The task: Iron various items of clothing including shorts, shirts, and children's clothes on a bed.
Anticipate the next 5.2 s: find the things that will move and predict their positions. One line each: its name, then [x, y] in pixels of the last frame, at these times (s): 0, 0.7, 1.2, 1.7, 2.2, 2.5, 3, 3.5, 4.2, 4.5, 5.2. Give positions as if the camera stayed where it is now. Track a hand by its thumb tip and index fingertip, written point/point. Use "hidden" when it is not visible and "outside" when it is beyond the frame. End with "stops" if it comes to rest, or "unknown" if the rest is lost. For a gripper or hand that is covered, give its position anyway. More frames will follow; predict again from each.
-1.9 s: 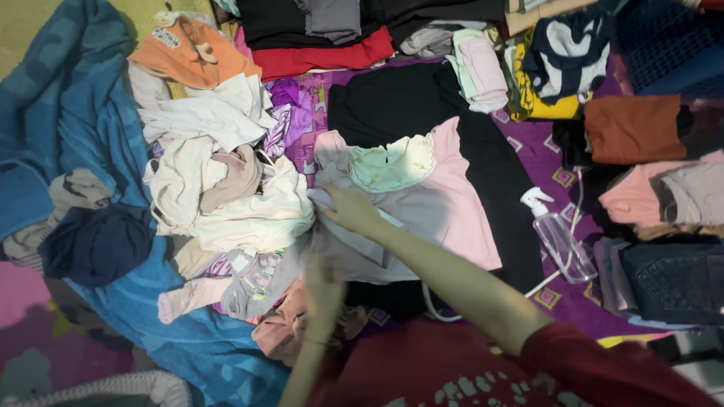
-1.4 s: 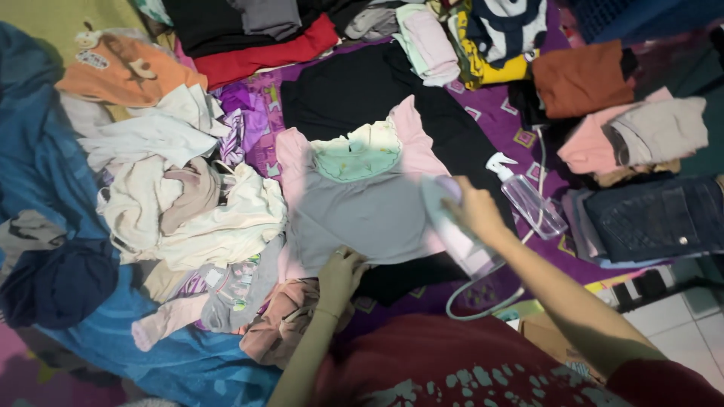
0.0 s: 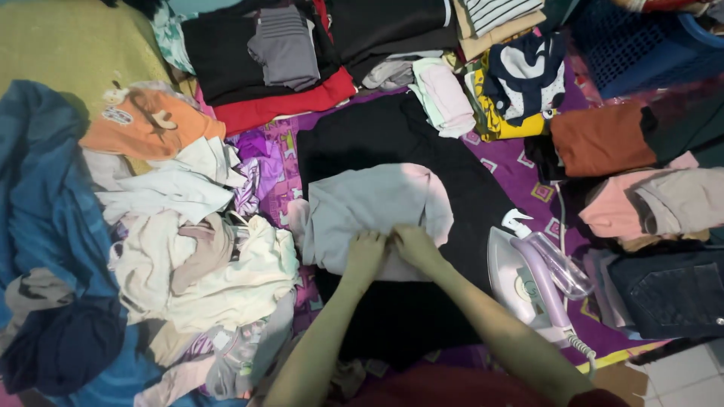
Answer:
pink child's top with cream collar: [376, 217] [372, 228] [376, 216] [388, 235] [389, 237] [436, 285] [383, 270] [384, 247] [423, 283] [388, 301] [368, 303]
left hand: [384, 245]/[384, 237] [362, 204]/[361, 197] [405, 171]/[383, 176] [390, 233]/[365, 230] [359, 266]/[366, 247] [422, 307]/[436, 291] [380, 281]/[378, 260] [309, 266]/[328, 237] [275, 291]/[310, 255] [400, 381]/[456, 316] [288, 307]/[317, 267]
right hand: [395, 239]/[391, 235] [396, 220]/[397, 217] [442, 199]/[444, 199] [448, 208]/[450, 198] [441, 253]/[448, 234] [449, 238]/[450, 223] [437, 238]/[425, 236] [452, 229]/[437, 228] [576, 243]/[552, 233] [489, 304]/[464, 288] [425, 326]/[385, 285]

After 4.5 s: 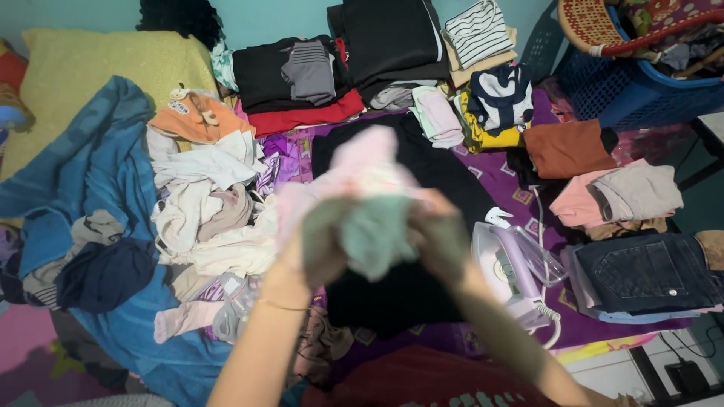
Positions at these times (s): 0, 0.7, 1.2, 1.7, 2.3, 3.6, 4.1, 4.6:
pink child's top with cream collar: [362, 203] [351, 225] [369, 213] [402, 246] [387, 223] [434, 113] [379, 217] [377, 230]
left hand: [349, 183]/[392, 171] [292, 189]/[315, 178] [259, 194]/[242, 172] [269, 152]/[270, 139] [335, 290]/[329, 260] [256, 97]/[269, 89] [377, 281]/[379, 258] [415, 301]/[414, 296]
right hand: [432, 206]/[417, 199] [389, 231]/[366, 212] [496, 179]/[494, 181] [525, 145]/[526, 129] [458, 280]/[443, 258] [604, 131]/[593, 109] [456, 249]/[451, 234] [452, 216]/[454, 204]

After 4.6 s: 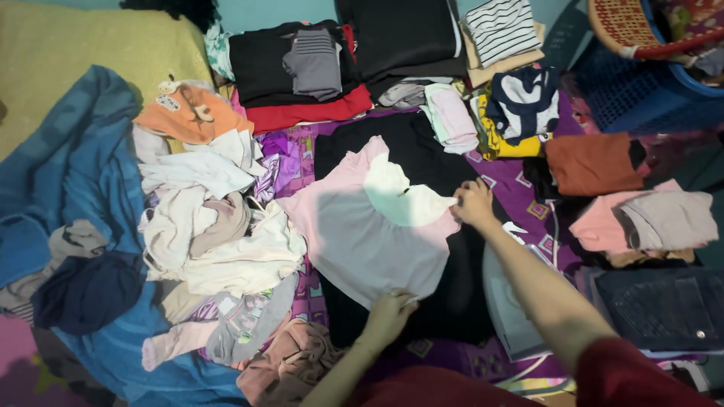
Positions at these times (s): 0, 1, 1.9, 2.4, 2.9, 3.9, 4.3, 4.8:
pink child's top with cream collar: [373, 226] [366, 231] [385, 244] [385, 261] [358, 284] [367, 280] [354, 283] [377, 285]
left hand: [413, 305]/[412, 298] [368, 280]/[358, 252] [375, 301]/[372, 283] [359, 285]/[360, 272] [331, 294]/[325, 275] [325, 296]/[320, 292] [339, 312]/[319, 296] [346, 299]/[319, 284]
right hand: [452, 210]/[454, 196] [414, 164]/[412, 155] [447, 206]/[444, 186] [430, 211]/[435, 203] [382, 262]/[393, 242] [358, 289]/[355, 257] [339, 290]/[328, 248] [373, 280]/[366, 270]

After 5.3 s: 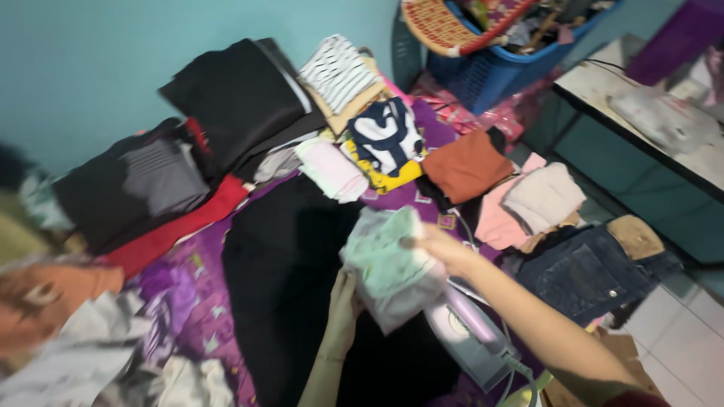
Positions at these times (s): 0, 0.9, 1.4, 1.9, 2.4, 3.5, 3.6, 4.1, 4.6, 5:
pink child's top with cream collar: [390, 266] [477, 152] [448, 165] stops
clear spray bottle: [470, 283] [470, 283] [470, 283] [470, 283] [470, 283] [470, 283] [470, 283] [457, 256] [460, 286] outside
white child's T-shirt: [74, 362] [74, 362] [74, 362] [74, 362] [41, 382] [241, 284] [278, 312] [320, 356] [316, 391] outside
black cloth: [311, 294] [311, 294] [310, 288] [298, 284] [295, 312] [277, 280] stops
left hand: [353, 275]/[356, 263] [293, 280]/[288, 272] [248, 277]/[244, 254] [160, 270]/[150, 262] [9, 347]/[4, 353] outside/[70, 391] outside outside outside outside
right hand: [403, 243]/[399, 238] [464, 159]/[482, 137] [314, 216]/[285, 217] [288, 188]/[287, 184] [258, 268]/[244, 252] [369, 199]/[351, 190] [394, 245]/[376, 238] [455, 260]/[446, 233] [456, 294]/[440, 243] outside/[393, 366]

